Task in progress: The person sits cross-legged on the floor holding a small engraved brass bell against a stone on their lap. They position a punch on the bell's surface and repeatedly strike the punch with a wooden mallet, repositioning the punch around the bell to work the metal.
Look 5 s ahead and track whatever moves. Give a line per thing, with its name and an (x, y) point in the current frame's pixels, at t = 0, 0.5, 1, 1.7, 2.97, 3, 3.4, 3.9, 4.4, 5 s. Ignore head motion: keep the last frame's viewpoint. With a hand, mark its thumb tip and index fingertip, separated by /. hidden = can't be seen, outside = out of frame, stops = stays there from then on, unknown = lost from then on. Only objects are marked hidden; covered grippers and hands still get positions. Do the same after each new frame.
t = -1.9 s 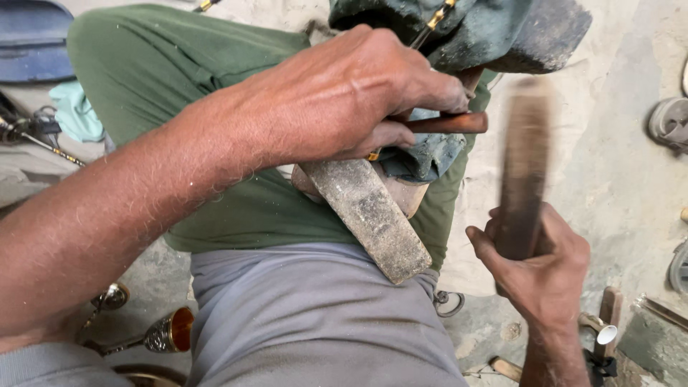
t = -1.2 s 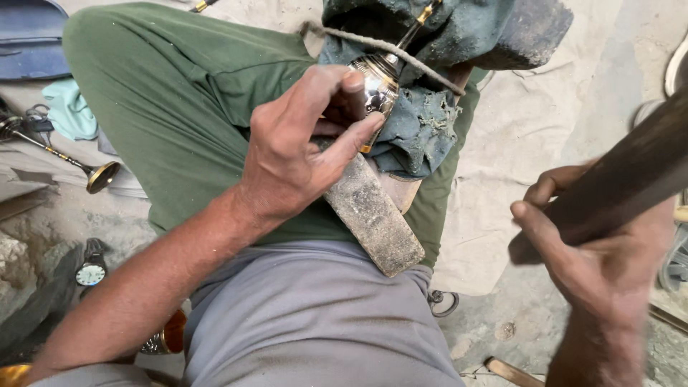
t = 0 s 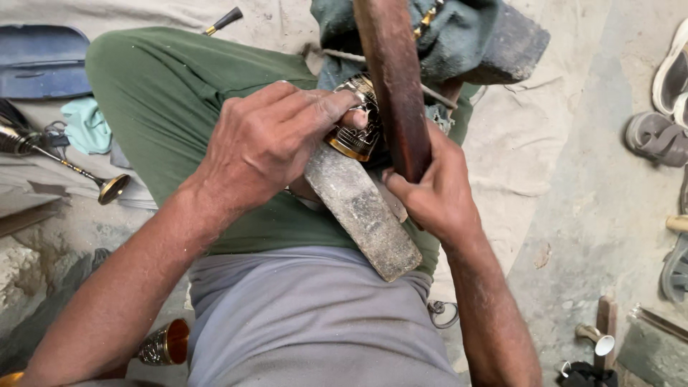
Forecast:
flat wooden mallet stick: (396, 91) (533, 84) (563, 67) (524, 36) (512, 102) (541, 93) (507, 123) (514, 118) (516, 116) (526, 133)
small brown-handled punch: (355, 116) (365, 91) (381, 90) (363, 89) (379, 94) (379, 95) (380, 100) (384, 98) (388, 100) (393, 105)
left hand: (324, 127)/(352, 94) (371, 125)/(363, 69) (387, 115)/(371, 63) (369, 125)/(373, 72) (377, 127)/(385, 66) (376, 129)/(387, 69) (382, 127)/(380, 70) (381, 127)/(391, 65) (381, 131)/(395, 68) (386, 131)/(401, 70)
right hand: (390, 174)/(391, 125) (470, 169)/(477, 143) (616, 131)/(634, 95) (583, 130)/(592, 70) (570, 166)/(587, 125) (570, 166)/(592, 121) (567, 176)/(572, 158) (571, 181)/(573, 154) (565, 168)/(579, 153) (568, 174)/(583, 156)

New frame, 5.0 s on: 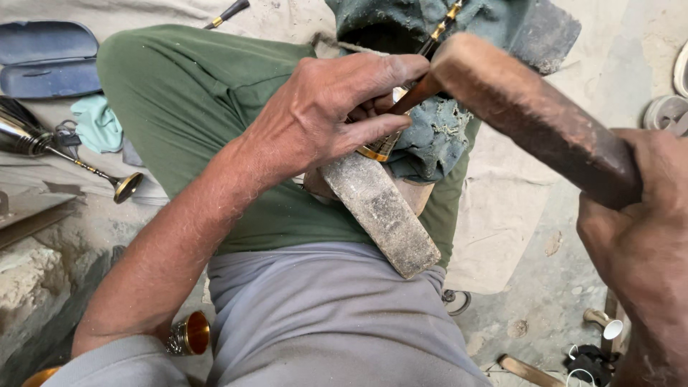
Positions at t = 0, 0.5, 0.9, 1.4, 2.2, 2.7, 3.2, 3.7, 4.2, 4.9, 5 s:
flat wooden mallet stick: (546, 124) (674, 150) (553, 60) (624, 37) (579, 158) (511, 176) (543, 161) (602, 188) (546, 174) (524, 167) (562, 180)
small brown-handled punch: (411, 99) (384, 76) (349, 79) (375, 76) (431, 100) (431, 130) (433, 116) (433, 118) (429, 80) (452, 125) (454, 121)
left hand: (402, 125)/(420, 63) (394, 112)/(392, 57) (381, 102)/(343, 86) (388, 109)/(373, 56) (410, 128)/(439, 85) (414, 144)/(462, 117) (406, 137)/(441, 99) (413, 140)/(462, 110) (406, 114)/(444, 58) (429, 142)/(470, 104) (432, 143)/(478, 104)
right hand: (589, 166)/(606, 148) (609, 168)/(622, 158) (641, 132)/(659, 107) (656, 88)/(659, 78) (493, 217)/(518, 198) (488, 220)/(514, 205) (504, 217)/(529, 200) (508, 206)/(530, 200) (486, 211)/(507, 186) (493, 210)/(503, 202) (496, 210)/(516, 199)

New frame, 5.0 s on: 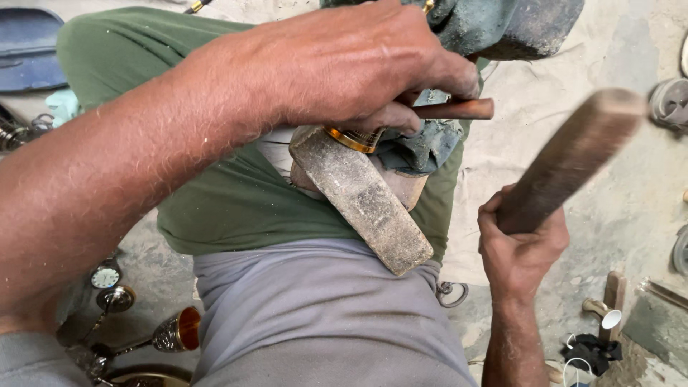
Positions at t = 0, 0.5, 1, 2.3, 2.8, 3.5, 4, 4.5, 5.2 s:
flat wooden mallet stick: (561, 170) (532, 166) (608, 179) (576, 129) (547, 130) (643, 117) (639, 143) (635, 102) (581, 99)
small brown-handled punch: (446, 110) (448, 116) (447, 106) (447, 89) (452, 84) (457, 81) (456, 16) (457, 51) (466, 65)
left hand: (423, 133)/(470, 91) (422, 131)/(462, 93) (428, 126)/(465, 87) (443, 113)/(476, 74) (444, 106)/(466, 67) (444, 113)/(463, 66) (431, 73)/outside (436, 97)/(450, 36) (439, 96)/(444, 48)
right hand: (493, 202)/(513, 190) (498, 199)/(511, 195) (512, 194)/(537, 179) (525, 178)/(548, 154) (527, 183)/(541, 168) (559, 171)/(574, 157) (515, 184)/(549, 157) (553, 170)/(577, 145) (558, 161)/(565, 153)

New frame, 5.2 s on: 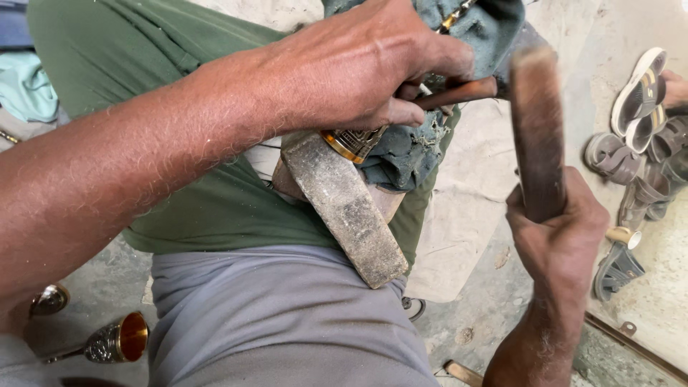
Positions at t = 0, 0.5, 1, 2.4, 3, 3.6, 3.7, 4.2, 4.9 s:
flat wooden mallet stick: (539, 140) (571, 135) (550, 148) (607, 179) (600, 126) (592, 103) (619, 96) (557, 125) (588, 115)
small brown-handled punch: (451, 96) (452, 90) (448, 87) (451, 80) (454, 76) (441, 63) (443, 56) (450, 85) (447, 79)
left hand: (424, 119)/(434, 77) (428, 118)/(453, 83) (423, 109)/(448, 74) (428, 106)/(461, 57) (437, 100)/(456, 57) (422, 106)/(434, 51) (426, 102)/(440, 43) (420, 119)/(445, 78) (415, 125)/(440, 73)
right hand: (516, 192)/(522, 185) (520, 188)/(542, 165) (512, 191)/(516, 172) (551, 183)/(589, 155) (544, 189)/(564, 167) (551, 169)/(568, 147) (556, 159)/(584, 127) (544, 186)/(556, 163) (553, 175)/(573, 152)

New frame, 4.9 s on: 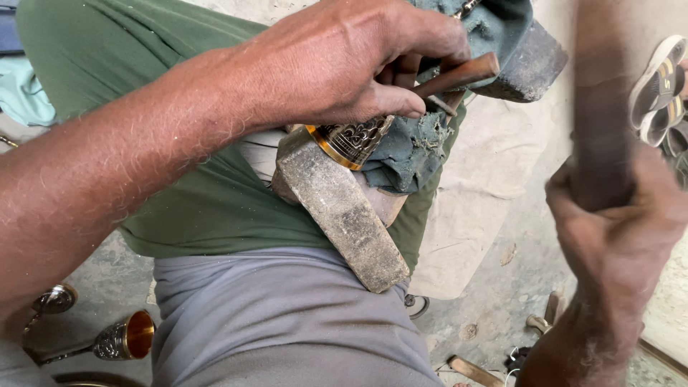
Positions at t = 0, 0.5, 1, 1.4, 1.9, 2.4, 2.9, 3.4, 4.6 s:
flat wooden mallet stick: (601, 113) (652, 160) (427, 212) (409, 206) (479, 209) (568, 196) (583, 218) (522, 154) (501, 191)
small brown-handled punch: (451, 78) (434, 30) (362, 86) (367, 73) (372, 56) (425, 97) (427, 97) (430, 108) (431, 121)
left hand: (418, 126)/(445, 71) (402, 90)/(442, 6) (351, 129)/(376, 64) (340, 354)/(358, 353) (365, 105)/(372, 46) (402, 127)/(453, 77) (398, 128)/(451, 75) (407, 134)/(439, 91) (424, 141)/(446, 111)
right hand: (562, 175)/(584, 152) (503, 194)/(540, 162) (399, 228)/(412, 209) (385, 226)/(421, 193) (436, 232)/(459, 207) (477, 225)/(505, 205) (523, 196)/(567, 172) (477, 221)/(498, 200) (451, 241)/(482, 221)

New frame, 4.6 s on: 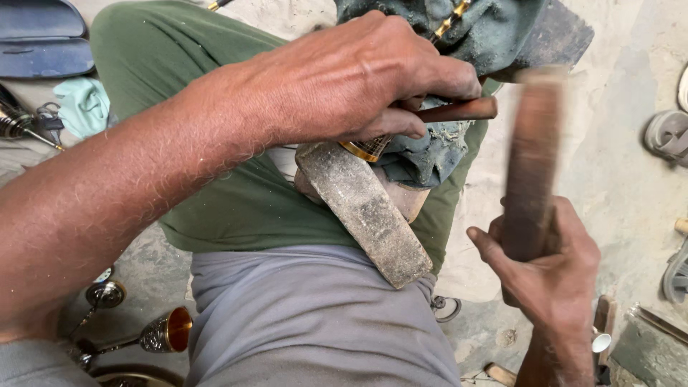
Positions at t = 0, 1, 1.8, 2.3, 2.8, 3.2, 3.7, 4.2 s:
flat wooden mallet stick: (531, 183) (562, 172) (393, 51) (436, 45) (377, 18) (447, 189) (433, 217) (433, 217)
small brown-handled punch: (449, 112) hidden (285, 47) (333, 39) (303, 57) hidden hidden hidden
engraved bell-shaped brass goblet: (371, 131) (371, 131) (363, 107) (398, 112) (364, 101) (377, 97) stops
right hand: (480, 238)/(513, 216) (471, 213)/(492, 196) (374, 126)/(418, 99) (399, 125)/(445, 98) (365, 125)/(406, 89) (437, 189)/(467, 171) outside outside

